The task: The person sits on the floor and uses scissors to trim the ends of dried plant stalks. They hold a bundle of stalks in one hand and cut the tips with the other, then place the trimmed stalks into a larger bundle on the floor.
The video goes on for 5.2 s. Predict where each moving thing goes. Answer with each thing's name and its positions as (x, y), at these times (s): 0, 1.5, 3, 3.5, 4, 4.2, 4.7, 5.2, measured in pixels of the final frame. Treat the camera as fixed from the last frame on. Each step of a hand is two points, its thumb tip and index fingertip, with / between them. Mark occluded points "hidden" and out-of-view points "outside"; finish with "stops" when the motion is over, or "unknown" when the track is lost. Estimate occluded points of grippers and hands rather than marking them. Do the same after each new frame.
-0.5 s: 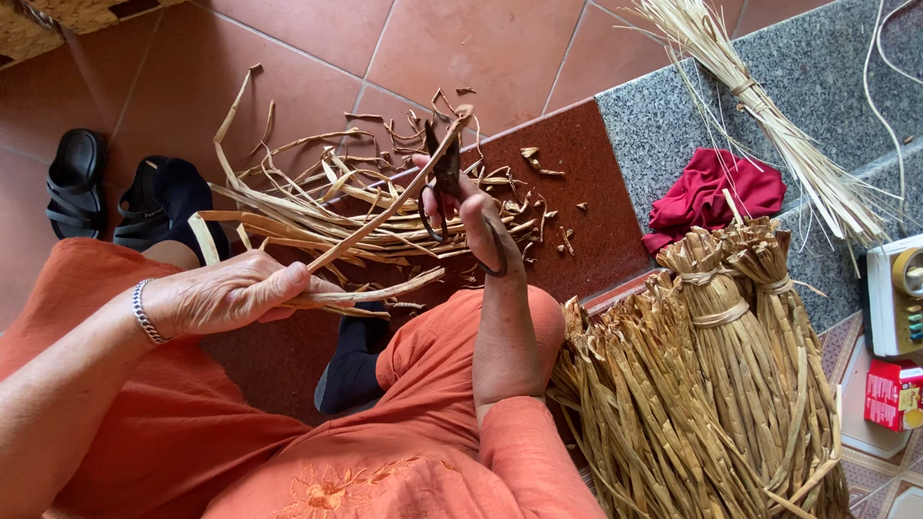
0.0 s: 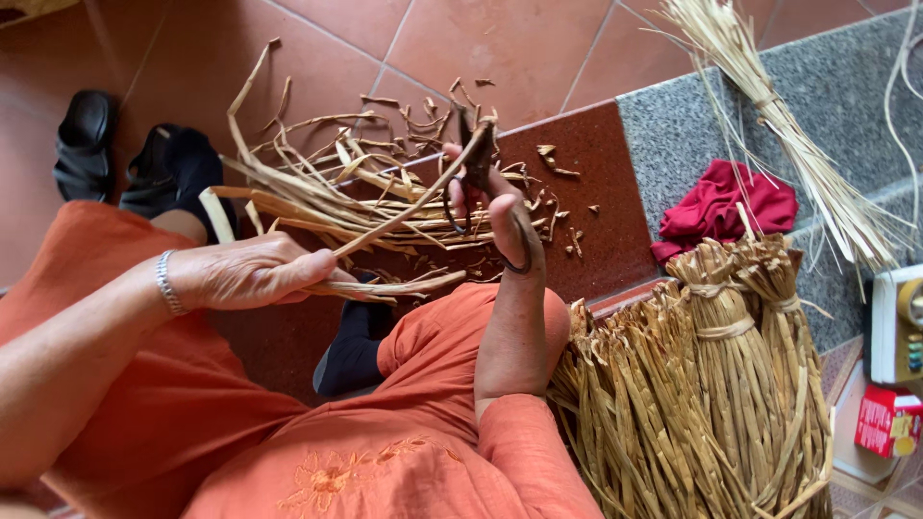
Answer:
dark metal scissors: (480, 185) (510, 261) outside (625, 414) (526, 232) (534, 227) (557, 213) (546, 213)
handful of thin dried stalks: (335, 268) (447, 246) hidden hidden hidden hidden hidden hidden
left hand: (331, 261)/(353, 293) (393, 255)/(410, 180) (594, 367)/(643, 352) (400, 187)/(405, 180) (388, 245)/(401, 204) (402, 243)/(414, 210) (431, 233)/(428, 228) (424, 235)/(421, 225)
right hand: (517, 202)/(454, 147) (489, 244)/(487, 235) outside (634, 393)/(622, 372) (539, 201)/(530, 201) (540, 195)/(532, 210) (570, 180)/(560, 194) (539, 177)/(530, 174)

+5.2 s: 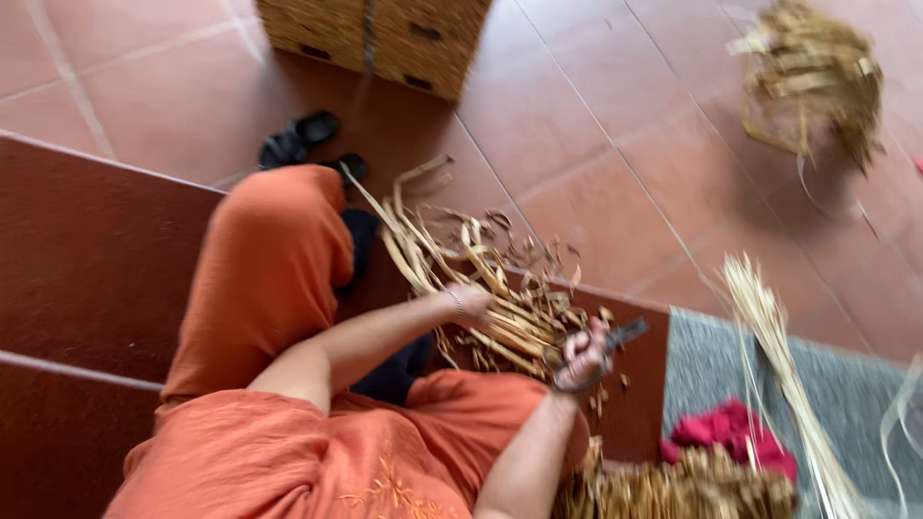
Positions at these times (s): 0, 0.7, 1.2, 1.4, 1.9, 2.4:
dark metal scissors: (593, 356) (545, 336) (542, 329) (521, 327) (487, 338) (521, 335)
handful of thick dried stalks: (496, 320) (520, 296) (519, 306) (506, 303) (480, 262) (474, 283)
left hand: (484, 323)/(484, 316) (488, 319)/(497, 309) (499, 329)/(500, 308) (509, 304)/(512, 298) (502, 260)/(497, 252) (499, 288)/(501, 283)
right hand: (601, 326)/(593, 321) (544, 319)/(537, 314) (518, 317)/(529, 309) (504, 313)/(513, 307) (470, 326)/(480, 311) (521, 329)/(511, 308)

